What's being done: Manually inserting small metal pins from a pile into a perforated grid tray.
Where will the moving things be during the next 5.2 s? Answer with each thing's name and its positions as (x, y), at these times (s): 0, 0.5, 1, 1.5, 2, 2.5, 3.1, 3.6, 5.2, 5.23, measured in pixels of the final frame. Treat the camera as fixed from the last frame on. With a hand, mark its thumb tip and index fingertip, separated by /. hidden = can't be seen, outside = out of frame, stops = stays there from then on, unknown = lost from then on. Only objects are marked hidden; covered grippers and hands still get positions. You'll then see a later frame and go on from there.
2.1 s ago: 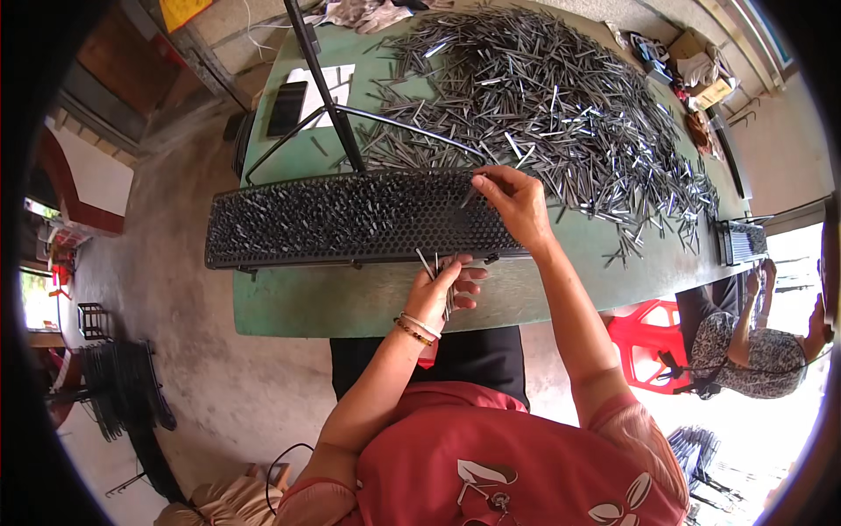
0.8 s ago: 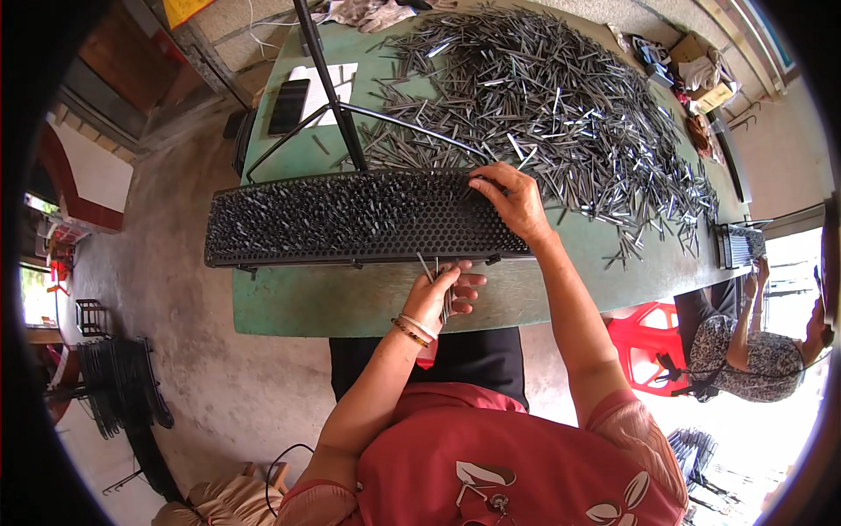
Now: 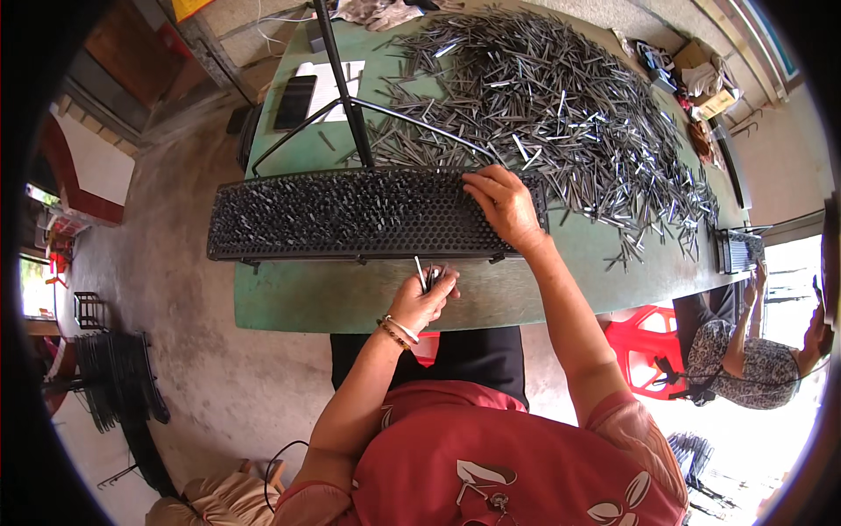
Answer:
small bunch of metal pins: (431, 277) (436, 278) (453, 278) (459, 282) (454, 273) (464, 270) (455, 276) hidden (463, 290) (462, 290)
left hand: (453, 279)/(458, 279) (461, 279)/(467, 279) (472, 283)/(476, 284) (466, 270)/(481, 270) (466, 270)/(479, 266) (473, 266)/(486, 263) (467, 271)/(480, 267) unknown
right hand: (469, 194)/(466, 181) (472, 194)/(474, 181) (475, 228)/(471, 224) (492, 180)/(494, 172) (488, 197)/(494, 184) (492, 229)/(488, 229) (502, 181)/(506, 175) (495, 195)/(497, 184) (526, 181)/(527, 177) (523, 182)/(524, 176)

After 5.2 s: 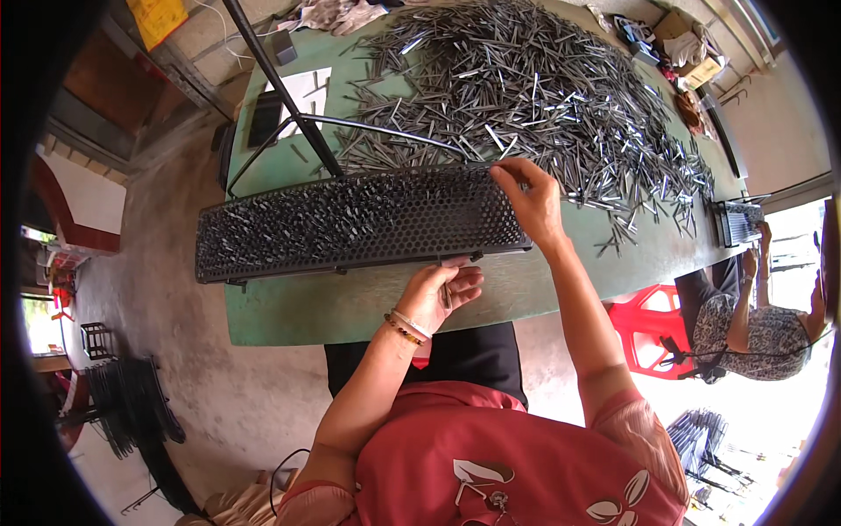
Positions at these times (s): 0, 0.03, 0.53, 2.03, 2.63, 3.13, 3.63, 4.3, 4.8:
small bunch of metal pins: (445, 292) (444, 292) (441, 287) (444, 266) (445, 264) hidden hidden hidden hidden
left hand: (451, 267)/(469, 260) (450, 268)/(468, 260) (446, 270)/(464, 268) (450, 271)/(469, 273) (450, 269)/(470, 269) (443, 272)/(463, 270) (414, 280)/(421, 270) (402, 284)/(404, 279) (402, 284)/(404, 279)
right hand: (500, 174)/(501, 169) (496, 174)/(497, 169) (485, 181)/(486, 171) (484, 193)/(483, 179) (485, 193)/(485, 182) (441, 261)/(439, 255) (435, 199)/(435, 190) (421, 189)/(422, 177) (414, 201)/(411, 188)

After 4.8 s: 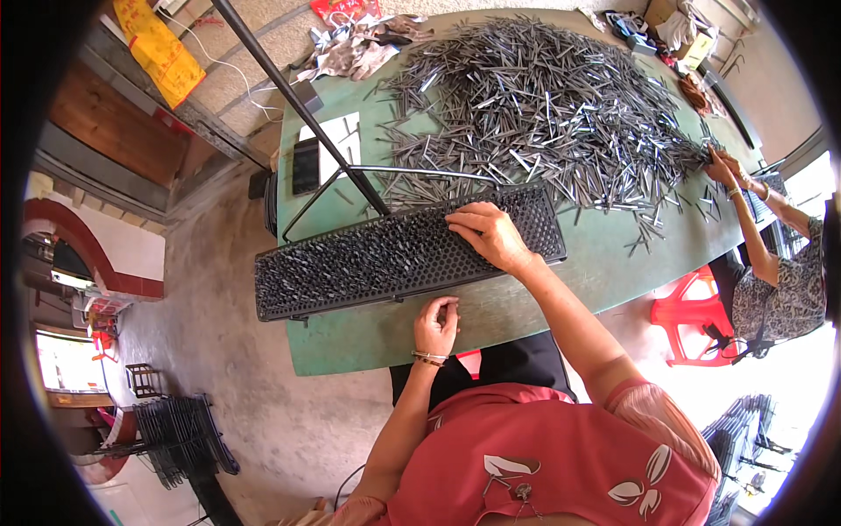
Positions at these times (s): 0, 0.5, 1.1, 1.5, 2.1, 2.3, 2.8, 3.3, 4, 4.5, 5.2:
left hand: (453, 305)/(455, 301) (453, 305)/(454, 300) (457, 298)/(459, 290) (494, 124)/(482, 112) (490, 51)/(469, 64) (499, 43)/(467, 58) (502, 38)/(475, 50) (502, 54)/(478, 58) (532, 97)/(516, 78) (525, 98)/(485, 84) (497, 108)/(471, 94)
right hand: (457, 230)/(452, 219) (457, 223)/(456, 215) (556, 228)/(557, 214) (608, 244)/(610, 239) (609, 252)/(608, 248) (610, 253)/(609, 249) (608, 254)/(608, 249) (610, 251)/(608, 247) stops

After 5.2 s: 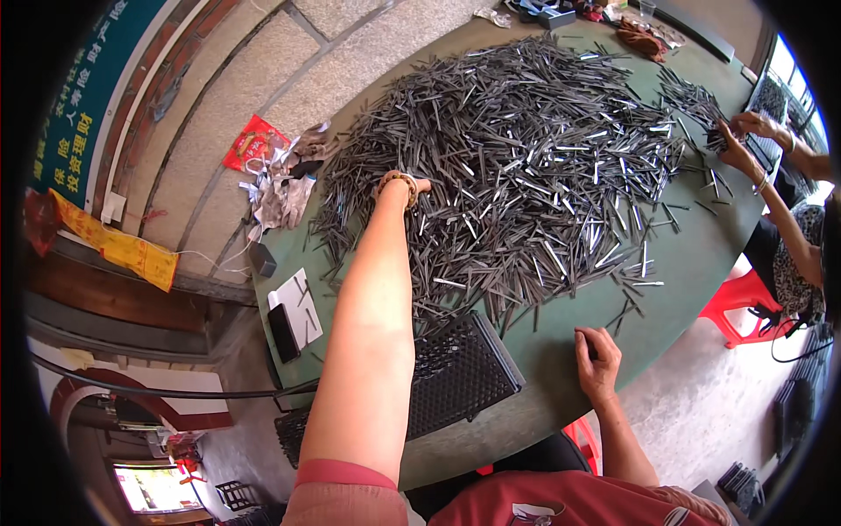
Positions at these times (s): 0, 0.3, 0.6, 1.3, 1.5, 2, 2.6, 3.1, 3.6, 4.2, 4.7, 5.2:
large bunch of metal pins: hidden hidden (367, 209) (390, 226) (392, 224) (375, 233) (392, 459) (412, 446) (412, 465) (418, 441) (413, 450) (424, 437)
left hand: (428, 198)/(400, 190) (416, 196)/(395, 195) (374, 190)/(376, 195) (381, 192)/(381, 199) (388, 195)/(388, 198) (357, 192)/(359, 206) (418, 454)/(415, 453) (420, 437)/(408, 433) (436, 445)/(421, 438) (427, 432)/(414, 428) (435, 435)/(418, 428) (441, 433)/(415, 425)
right hand: (581, 335)/(582, 331) (581, 336)/(582, 332) (582, 334)/(581, 332) (582, 332)/(583, 329) (582, 331)/(582, 329) (581, 329)/(581, 326) (580, 326)/(577, 322) (516, 404)/(512, 393) (402, 476)/(395, 465) (438, 472)/(417, 468) (417, 467)/(410, 459) (412, 428)/(416, 415)

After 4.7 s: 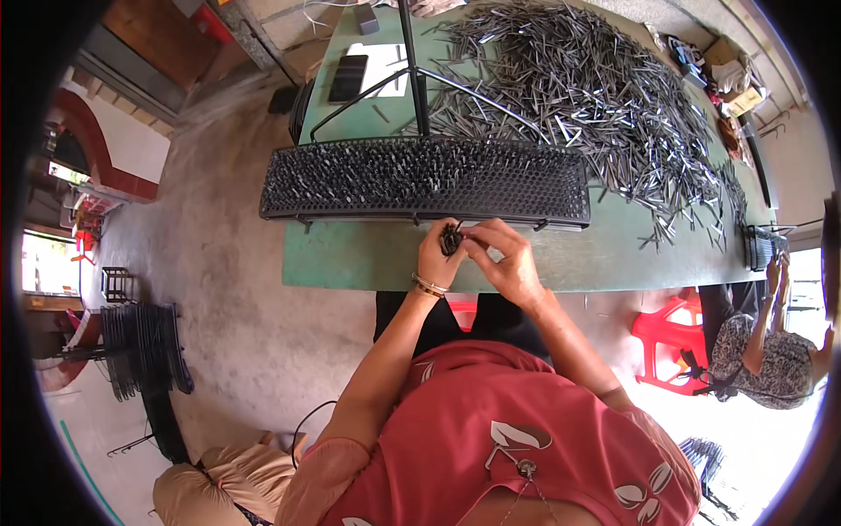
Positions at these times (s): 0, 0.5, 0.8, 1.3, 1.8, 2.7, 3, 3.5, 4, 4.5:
large bunch of metal pins: (451, 239) (453, 239) (462, 246) (456, 256) (467, 271) (464, 266) (460, 259) (460, 258) (463, 262) (453, 251)
left hand: (466, 242)/(454, 226) (473, 243)/(454, 221) (478, 247)/(462, 227) (462, 240)/(464, 238) (480, 265)/(483, 261) (481, 263)/(483, 255) (478, 258)/(480, 249) (478, 246)/(479, 244) (481, 254)/(481, 251) (466, 234)/(464, 237)
right hand: (471, 247)/(469, 235) (514, 193)/(515, 188) (504, 157)/(507, 152) (500, 160)/(501, 153) (494, 168)/(495, 158) (484, 170)/(482, 159) (478, 231)/(480, 228) (507, 180)/(505, 179) (498, 161)/(496, 150) (491, 181)/(486, 177)

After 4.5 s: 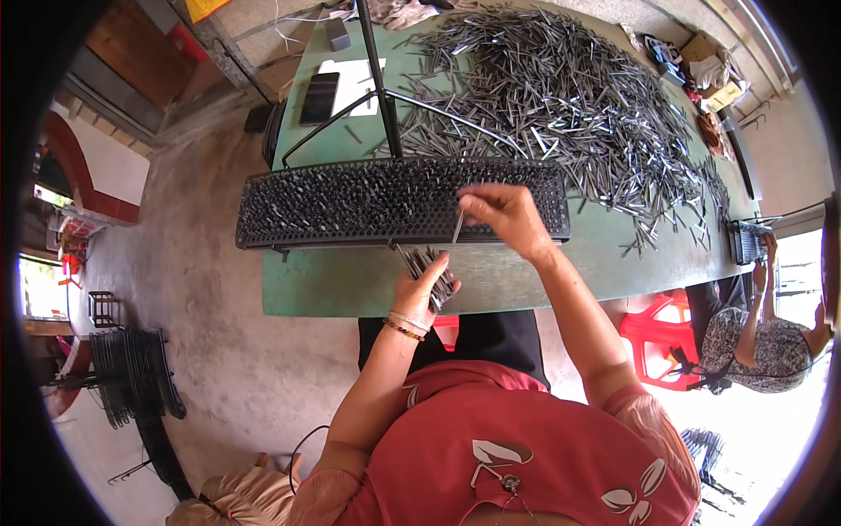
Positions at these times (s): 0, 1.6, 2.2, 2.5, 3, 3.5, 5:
large bunch of metal pins: (431, 275) (441, 281) (443, 277) (431, 270) (440, 279) (440, 272) (455, 282)
left hand: (443, 257)/(442, 260) (457, 274)/(458, 268) (463, 272)/(458, 264) (449, 262)/(446, 256) (455, 277)/(453, 267) (460, 271)/(458, 258) (472, 281)/(473, 269)
right hand: (467, 203)/(462, 198) (466, 197)/(465, 186) (467, 254)/(465, 250) (500, 177)/(499, 170) (483, 178)/(482, 168) (463, 255)/(463, 247) (496, 192)/(497, 184)

